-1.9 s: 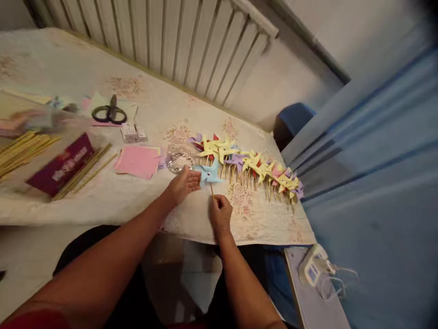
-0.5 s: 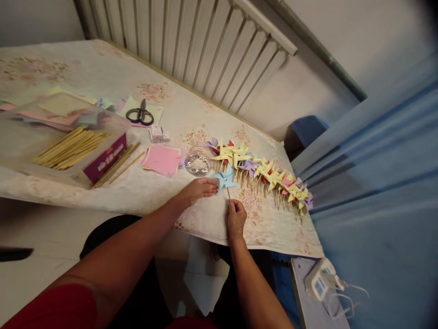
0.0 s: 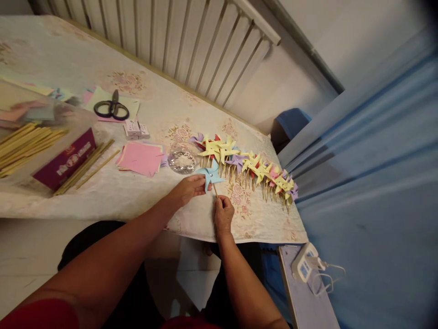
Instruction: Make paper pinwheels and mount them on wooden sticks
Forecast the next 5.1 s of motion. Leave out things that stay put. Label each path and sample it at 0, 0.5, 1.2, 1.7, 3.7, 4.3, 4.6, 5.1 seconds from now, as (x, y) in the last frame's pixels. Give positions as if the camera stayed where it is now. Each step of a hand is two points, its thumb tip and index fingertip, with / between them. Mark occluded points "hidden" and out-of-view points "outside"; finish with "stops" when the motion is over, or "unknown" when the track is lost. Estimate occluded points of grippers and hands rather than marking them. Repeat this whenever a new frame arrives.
light blue paper pinwheel on a stick: (211, 176) (211, 176) (210, 176) (211, 176) (200, 186) (203, 194) stops
thin wooden stick: (99, 169) (99, 169) (99, 169) (99, 169) (170, 189) (220, 208) (220, 208) (216, 205)
left hand: (208, 179)/(208, 180) (209, 178)/(208, 180) (209, 178)/(209, 181) (202, 182)/(201, 179) (193, 185)/(194, 183) (198, 196)/(204, 187) (200, 196)/(205, 190) (199, 194)/(204, 192)
right hand: (219, 200)/(215, 200) (219, 200)/(215, 200) (219, 200)/(215, 200) (220, 200)/(216, 201) (180, 193)/(174, 195) (229, 217)/(227, 217) (227, 217)/(224, 217) (222, 213)/(217, 212)

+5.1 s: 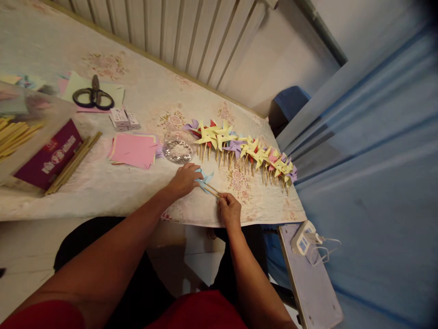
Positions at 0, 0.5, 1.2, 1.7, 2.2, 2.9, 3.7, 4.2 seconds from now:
thin wooden stick: (216, 193) (217, 191) (217, 192) (217, 192) (218, 193) (226, 191) (220, 195) (232, 189)
left hand: (198, 183)/(203, 181) (199, 183)/(203, 181) (200, 182)/(203, 180) (200, 182)/(203, 181) (200, 182)/(203, 181) (191, 172)/(192, 173) (185, 169)/(187, 171) (213, 213)/(209, 210)
right hand: (222, 199)/(218, 199) (224, 198)/(220, 199) (223, 199)/(219, 200) (222, 199)/(220, 201) (225, 201)/(222, 203) (235, 201)/(232, 198) (227, 203)/(226, 201) (241, 196)/(239, 194)

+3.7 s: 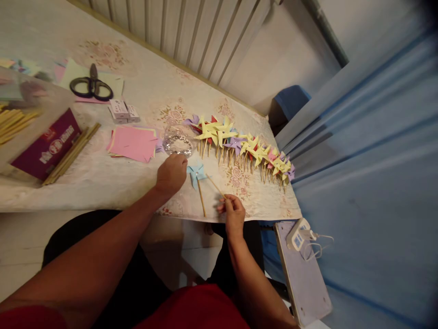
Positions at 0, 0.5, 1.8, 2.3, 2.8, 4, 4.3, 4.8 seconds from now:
light blue paper pinwheel on a stick: (196, 175) (197, 176) (209, 186) stops
thin wooden stick: (219, 191) (231, 186) (233, 197) (227, 202) (225, 202) (222, 201) (222, 201) (230, 202)
left hand: (185, 164)/(187, 166) (212, 208)/(208, 206) (181, 200)/(185, 199) (200, 197)/(204, 191) (200, 197)/(204, 191) (199, 198)/(206, 190) (199, 198)/(205, 190) (198, 197)/(200, 192)
right hand: (227, 198)/(225, 197) (239, 193)/(238, 190) (243, 206)/(238, 202) (236, 208)/(231, 204) (232, 207)/(226, 203) (230, 206)/(223, 202) (230, 206)/(223, 203) (240, 209)/(234, 206)

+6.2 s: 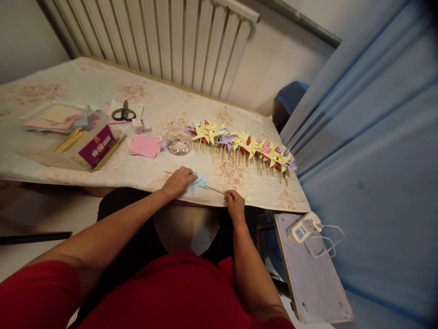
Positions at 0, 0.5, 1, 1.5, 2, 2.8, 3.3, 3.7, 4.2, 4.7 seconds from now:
thin wooden stick: (219, 191) (217, 190) (216, 190) (215, 189) (215, 189) (216, 189) (227, 188) (228, 187) (231, 184) (231, 183)
left hand: (189, 179)/(196, 179) (193, 182)/(200, 181) (201, 189)/(200, 182) (200, 185)/(200, 181) (200, 184)/(200, 182) (201, 184)/(200, 182) (189, 176)/(187, 175) (183, 174)/(183, 176) (194, 168)/(194, 169) (206, 167)/(205, 169)
right hand: (229, 195)/(224, 194) (228, 194)/(223, 192) (225, 193)/(220, 192) (222, 191)/(218, 192) (223, 191)/(219, 192) (224, 191)/(220, 192) (236, 193)/(232, 192) (236, 192)/(233, 191) (239, 190)/(236, 189) (238, 189)/(234, 188)

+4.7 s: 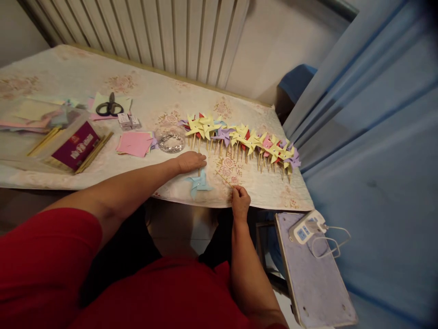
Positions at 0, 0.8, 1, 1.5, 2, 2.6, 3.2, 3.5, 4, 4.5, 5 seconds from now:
thin wooden stick: (228, 183) (224, 187) (223, 188) (221, 188) (219, 189) (216, 189) (216, 189) (217, 189) (216, 189) (219, 190) (228, 183)
left hand: (201, 165)/(200, 168) (198, 189)/(199, 173) (198, 188)/(199, 175) (199, 189)/(200, 176) (199, 189)/(200, 177) (199, 189)/(200, 177) (200, 188)/(200, 177) (200, 188)/(200, 177) (199, 187)/(200, 177) (199, 188)/(200, 178) (195, 172)/(197, 172)
right hand: (235, 189)/(232, 187) (234, 191)/(231, 190) (233, 191)/(230, 190) (232, 191)/(228, 191) (229, 191)/(225, 191) (224, 190)/(221, 190) (224, 191)/(220, 191) (225, 190)/(221, 190) (224, 190)/(220, 190) (227, 191)/(224, 192) (238, 188)/(235, 188)

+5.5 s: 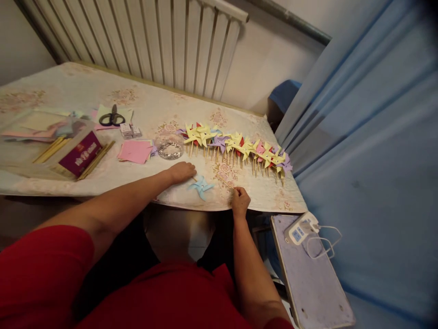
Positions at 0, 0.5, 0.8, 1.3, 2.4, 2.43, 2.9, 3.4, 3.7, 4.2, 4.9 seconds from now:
light blue paper pinwheel on a stick: (201, 186) (208, 169) (205, 159) (194, 154) (191, 148) (190, 148) (192, 150) (194, 150) (195, 151) (198, 152) (188, 145)
thin wooden stick: (227, 186) (225, 184) (221, 180) (208, 178) (194, 176) (194, 176) (190, 170) (190, 170) (190, 169) (191, 168) (189, 165)
left hand: (192, 174)/(191, 178) (192, 179)/(190, 181) (197, 177)/(194, 178) (191, 172)/(188, 174) (189, 168)/(187, 169) (190, 168)/(187, 170) (192, 169)/(189, 171) (194, 173)/(191, 175) (195, 174)/(192, 176) (196, 177)/(193, 179) (193, 169)/(189, 172)
right hand: (236, 190)/(233, 189) (235, 190)/(231, 189) (230, 188)/(226, 187) (217, 185)/(214, 183) (194, 181)/(193, 180) (193, 181)/(192, 180) (190, 182)/(189, 182) (193, 181)/(191, 182) (194, 181)/(192, 182) (196, 183)/(193, 183) (224, 174)/(225, 165)

